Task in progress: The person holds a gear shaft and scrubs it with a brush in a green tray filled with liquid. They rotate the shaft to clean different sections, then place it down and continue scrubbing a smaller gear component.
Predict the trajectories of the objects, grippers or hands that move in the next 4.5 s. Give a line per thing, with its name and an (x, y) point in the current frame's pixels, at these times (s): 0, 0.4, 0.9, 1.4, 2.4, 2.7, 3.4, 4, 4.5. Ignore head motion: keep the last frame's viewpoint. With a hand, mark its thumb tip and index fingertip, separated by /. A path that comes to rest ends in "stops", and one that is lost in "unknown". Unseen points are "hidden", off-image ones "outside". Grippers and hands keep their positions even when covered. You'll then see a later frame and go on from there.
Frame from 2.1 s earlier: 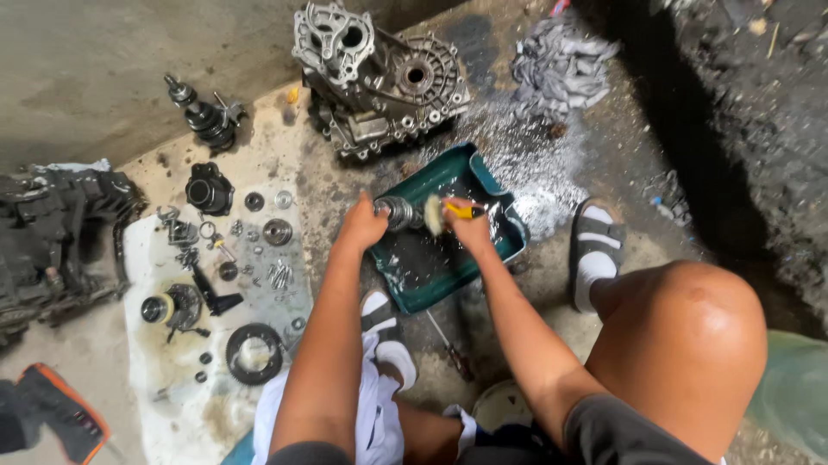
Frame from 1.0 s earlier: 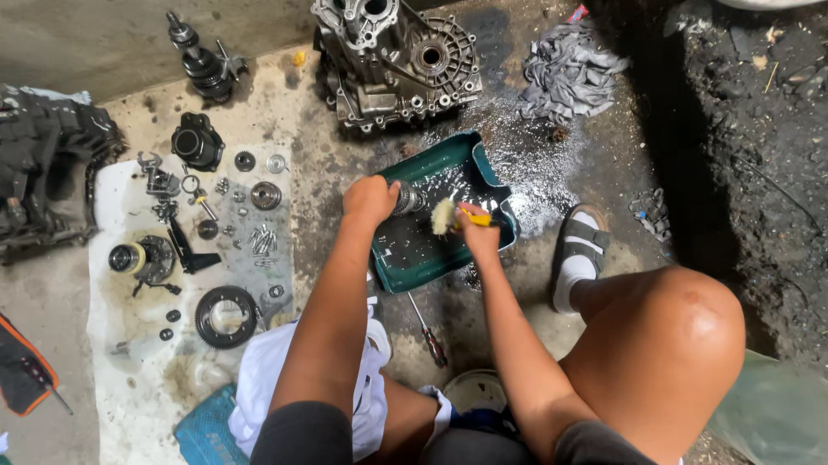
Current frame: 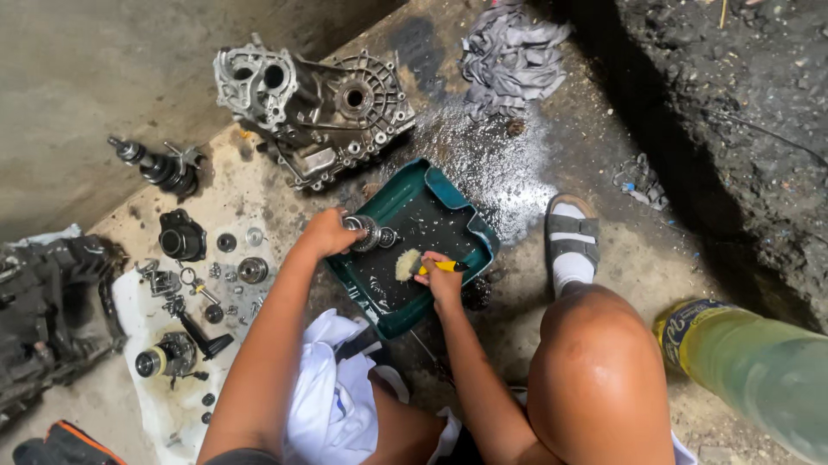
metal gear shaft: (365, 234) (372, 235) (374, 238) (372, 244) (376, 269) (381, 279) (376, 285) (362, 286) (359, 275)
yellow-handled brush: (427, 265) (427, 267) (415, 268) (407, 270) (440, 252) (450, 239) (450, 255) (427, 254) (400, 272)
left hand: (373, 230)/(359, 218) (381, 232)/(354, 217) (384, 241)/(363, 232) (390, 249)/(359, 250) (384, 281)/(354, 268) (393, 292)/(366, 279) (375, 290)/(358, 281) (356, 284)/(349, 285) (361, 245)/(350, 277)
right hand: (419, 245)/(421, 239) (417, 244)/(418, 240) (402, 247)/(404, 242) (396, 250)/(399, 245) (431, 239)/(435, 230) (443, 250)/(444, 210) (443, 277)/(439, 242) (416, 241)/(414, 231) (389, 261)/(388, 243)

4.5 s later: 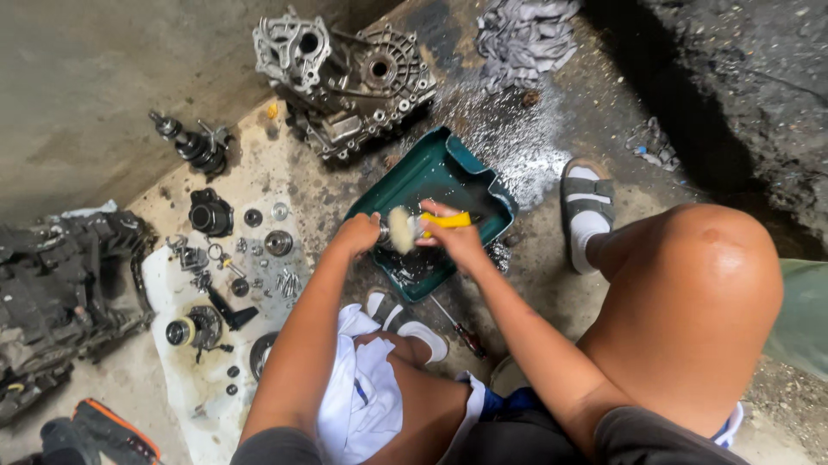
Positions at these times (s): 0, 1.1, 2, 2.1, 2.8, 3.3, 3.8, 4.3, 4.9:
metal gear shaft: (384, 235) (421, 223) (426, 227) (427, 228) (425, 227) (414, 225) (412, 226) (417, 231) (421, 236)
yellow-handled brush: (426, 225) (450, 226) (464, 227) (468, 232) (456, 236) (445, 232) (450, 223) (465, 205) (484, 215)
left hand: (387, 205)/(375, 238) (426, 209)/(416, 218) (418, 210)/(418, 206) (421, 211)/(416, 207) (429, 214)/(421, 211) (421, 215)/(419, 218) (409, 208)/(403, 235) (406, 228)/(403, 226) (407, 241)/(404, 221)
right hand: (416, 213)/(413, 198) (442, 214)/(440, 201) (452, 216)/(450, 204) (453, 221)/(453, 209) (451, 225)/(446, 219) (441, 227)/(434, 223) (444, 218)/(438, 215) (453, 198)/(449, 194) (472, 226)/(466, 209)

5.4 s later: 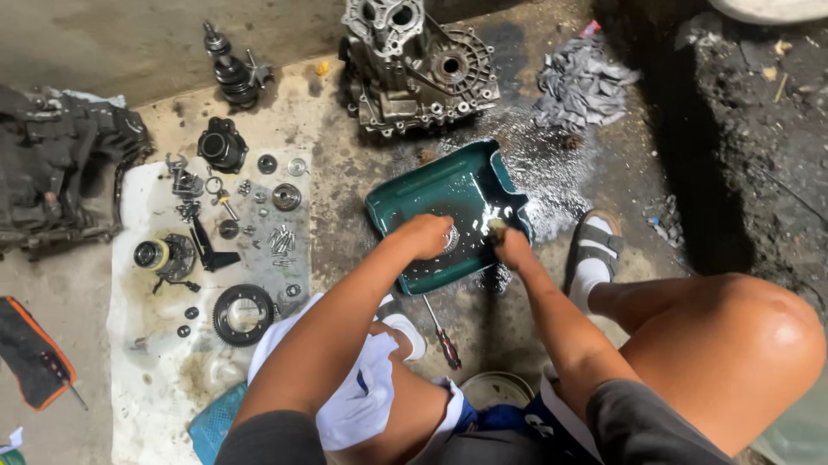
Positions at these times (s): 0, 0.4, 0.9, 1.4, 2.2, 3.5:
metal gear shaft: (446, 236) (440, 229) (441, 223) (425, 219) (434, 222) (443, 224)
yellow-handled brush: (498, 230) (483, 233) (479, 241) (475, 233) (484, 232) (486, 247)
left hand: (444, 238)/(448, 226) (441, 222)/(430, 220) (442, 213)/(431, 216) (419, 213)/(406, 222) (427, 221)/(421, 213) (444, 211)/(431, 212)
right hand: (483, 236)/(480, 215) (472, 220)/(471, 214) (477, 226)/(474, 221) (478, 223)/(474, 218) (491, 223)/(487, 219) (484, 227)/(480, 224)

